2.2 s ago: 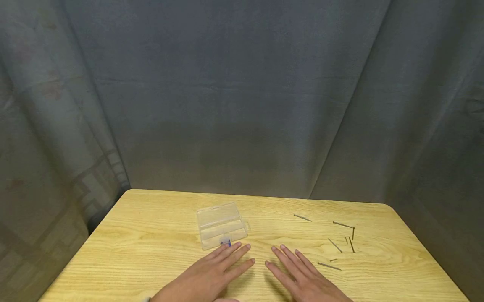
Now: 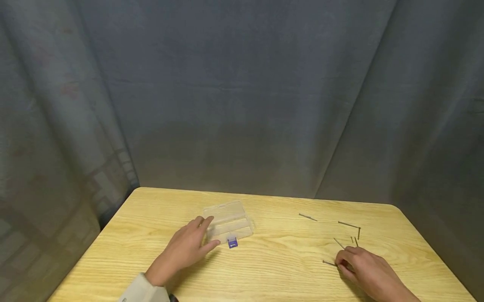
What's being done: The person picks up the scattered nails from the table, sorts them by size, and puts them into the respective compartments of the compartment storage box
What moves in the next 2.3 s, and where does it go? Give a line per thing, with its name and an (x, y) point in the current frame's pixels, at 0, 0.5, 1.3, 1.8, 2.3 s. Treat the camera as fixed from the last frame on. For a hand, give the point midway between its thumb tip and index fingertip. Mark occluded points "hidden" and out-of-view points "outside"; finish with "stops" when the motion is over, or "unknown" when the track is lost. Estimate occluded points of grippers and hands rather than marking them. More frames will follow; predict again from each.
long metal nail: hidden (332, 265) (331, 267) (321, 264) (295, 252)

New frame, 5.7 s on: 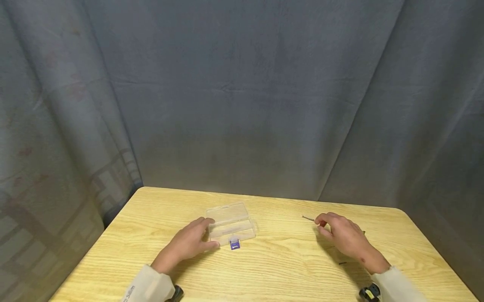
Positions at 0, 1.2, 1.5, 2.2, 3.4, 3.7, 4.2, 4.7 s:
long metal nail: hidden (351, 228) (350, 226) (350, 225) (333, 220) (323, 217) (308, 217) (286, 216)

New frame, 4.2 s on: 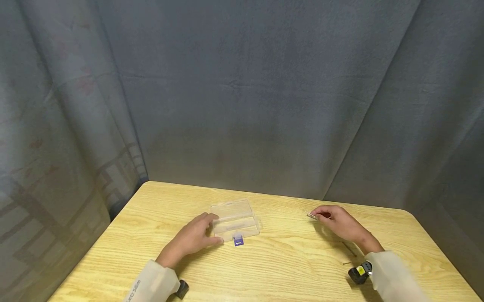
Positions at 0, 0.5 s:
long metal nail: (312, 216) (290, 214)
right hand: (317, 218) (299, 218)

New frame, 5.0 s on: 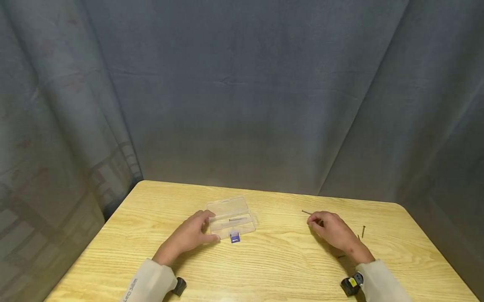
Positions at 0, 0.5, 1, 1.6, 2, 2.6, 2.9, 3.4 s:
long metal nail: (308, 213) (310, 214) (310, 214) (308, 215) (309, 217) (307, 219) (304, 218) (298, 218)
right hand: (312, 227) (320, 219) (321, 220) (320, 222) (324, 225) (320, 228) (317, 227) (308, 225)

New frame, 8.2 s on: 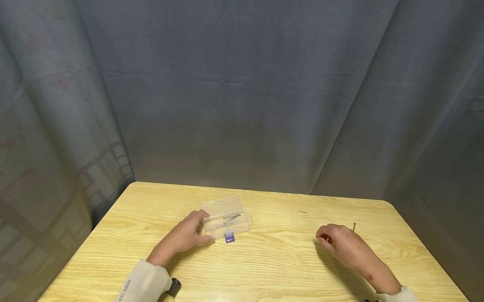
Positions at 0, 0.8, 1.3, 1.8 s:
right hand: (321, 242) (363, 247) stops

